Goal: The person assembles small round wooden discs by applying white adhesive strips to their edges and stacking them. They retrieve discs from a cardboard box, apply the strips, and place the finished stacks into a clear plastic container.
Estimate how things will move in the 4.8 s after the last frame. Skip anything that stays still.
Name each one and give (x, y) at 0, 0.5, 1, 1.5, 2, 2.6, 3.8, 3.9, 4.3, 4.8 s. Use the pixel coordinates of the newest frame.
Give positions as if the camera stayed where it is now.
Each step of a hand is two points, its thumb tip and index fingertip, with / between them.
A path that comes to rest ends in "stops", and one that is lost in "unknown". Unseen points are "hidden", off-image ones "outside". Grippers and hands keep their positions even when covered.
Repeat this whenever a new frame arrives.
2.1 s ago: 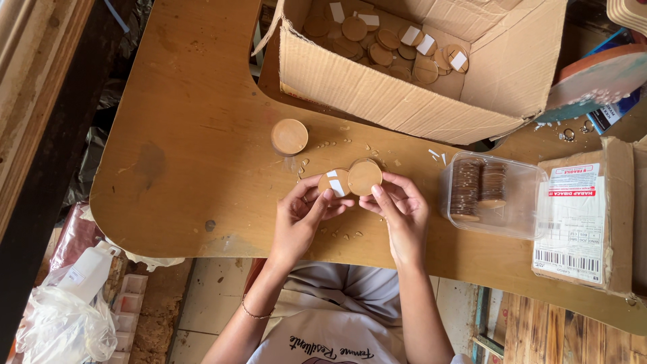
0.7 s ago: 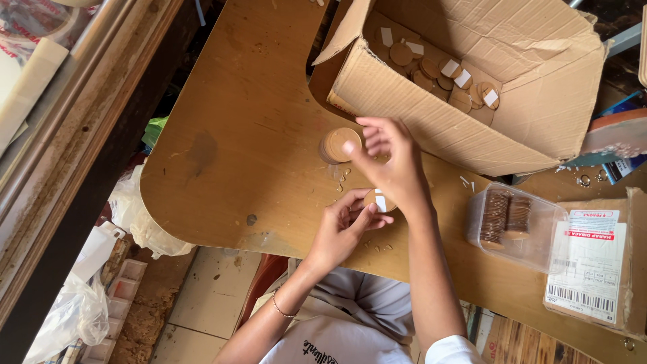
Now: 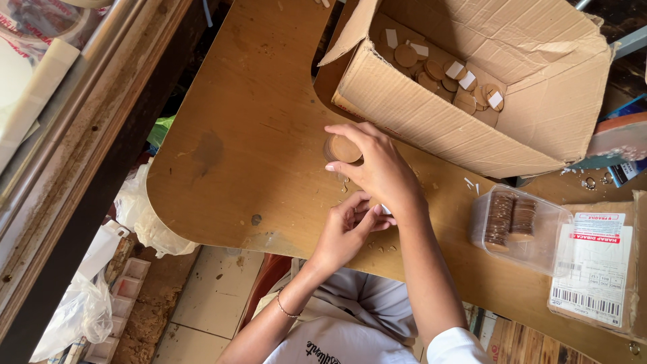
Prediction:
wooden disc with two white strips: (383, 207) (387, 205) (390, 202) (398, 209) (411, 211) (405, 213) (406, 212) (406, 211) (405, 215) (427, 194)
left hand: (380, 207)/(388, 200) (379, 209)/(387, 201) (382, 207)/(387, 192) (388, 213)/(389, 199) (384, 207)/(383, 195) (387, 211)/(385, 195) (392, 216)/(384, 192) (392, 214)/(384, 192) (391, 213)/(384, 192) (382, 206)/(379, 190)
right hand: (330, 168)/(326, 125) (330, 165)/(324, 131) (407, 140)/(400, 136) (405, 214)/(408, 209) (415, 216)/(417, 218) (398, 225)/(416, 201) (394, 229)/(425, 195) (397, 226)/(419, 193) (392, 231)/(415, 198) (416, 201)/(446, 188)

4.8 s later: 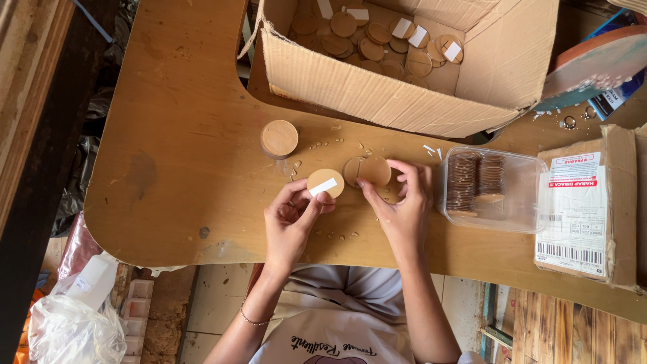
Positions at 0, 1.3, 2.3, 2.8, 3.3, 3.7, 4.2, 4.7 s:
wooden disc with two white strips: (374, 172) (361, 171) hidden hidden hidden hidden hidden hidden
wooden disc with one white strip: (326, 185) (335, 203) (365, 172) (360, 173) stops
left hand: (323, 196)/(319, 179) (330, 203)/(330, 204) (308, 195)/(326, 192) stops
right hand: (363, 182)/(392, 162) (346, 203)/(349, 196) (374, 182)/(369, 184) (376, 190)/(365, 191) (379, 191)/(361, 191) (347, 191)/(362, 158) (345, 190)/(361, 151) (353, 193)/(344, 168)

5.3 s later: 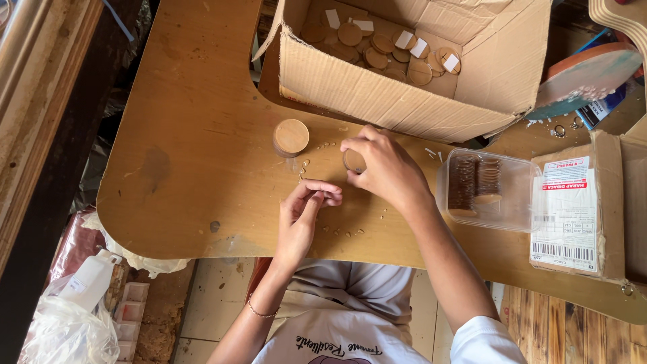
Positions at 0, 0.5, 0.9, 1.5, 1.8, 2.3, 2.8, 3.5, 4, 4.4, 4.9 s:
large open cardboard box of discs: (407, 62) (407, 62) (407, 62) (411, 44) (418, 33) (415, 32) (422, 23) (421, 28) (422, 19) (421, 26) (419, 59)
bunch of wooden discs with white strips: hidden hidden hidden hidden hidden hidden hidden (401, 66) (422, 43) (459, 41) (426, 148)
left hand: (319, 191)/(337, 188) (320, 190)/(338, 188) (322, 192)/(340, 193) (333, 196)/(351, 193) (384, 138)/(409, 110) (382, 130)/(388, 140) (381, 134)/(392, 142) (383, 133)/(396, 134) (373, 131)/(406, 105) (380, 128)/(415, 83) (362, 176)/(387, 164)
right hand: (353, 175)/(347, 153) (350, 172)/(345, 139) (405, 103)/(406, 66) (410, 134)/(401, 118) (412, 133)/(408, 133) (412, 90)/(405, 79) (401, 68)/(398, 53) (408, 64)/(402, 57) (432, 42)/(417, 31) (468, 44)/(469, 20) (435, 152)/(438, 128)

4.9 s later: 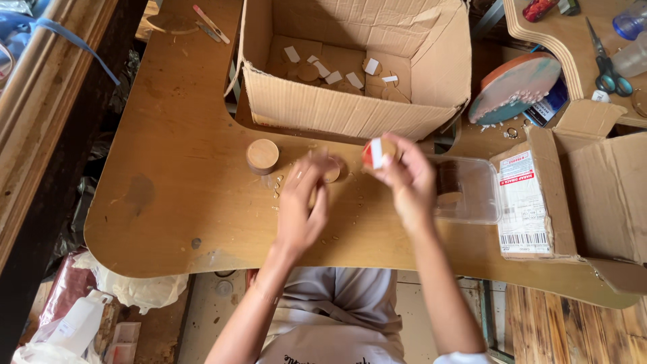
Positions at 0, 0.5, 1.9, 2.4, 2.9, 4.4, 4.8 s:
bunch of wooden discs with white strips: (379, 154) (335, 206) (341, 204) (336, 204) (343, 208) (341, 200) (330, 200)
left hand: (320, 181)/(340, 168) (328, 205)/(334, 186) (329, 209)/(329, 178) (329, 208)/(328, 187) (341, 215)/(330, 189) (315, 221)/(306, 197) (322, 207)/(319, 188)
right hand: (386, 157)/(388, 135) (349, 210)/(339, 197) (335, 220)/(353, 188) (334, 223)/(340, 183) (353, 212)/(352, 189) (348, 207)/(349, 180) (342, 201)/(346, 191)

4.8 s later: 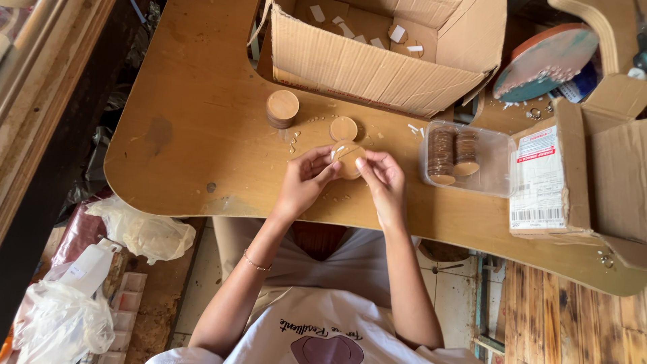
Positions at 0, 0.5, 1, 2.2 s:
bunch of wooden discs with white strips: (347, 159) (332, 156) (311, 142) (322, 142)
thin round wooden disc: hidden (354, 150) (357, 118) (344, 126)
left hand: (339, 164)/(338, 146) (328, 157)/(326, 139) (303, 142)/(298, 126) (315, 140)/(313, 125)
right hand: (359, 161)/(364, 153) (361, 153)/(365, 142) (367, 124)/(367, 122) (347, 156)/(355, 104)

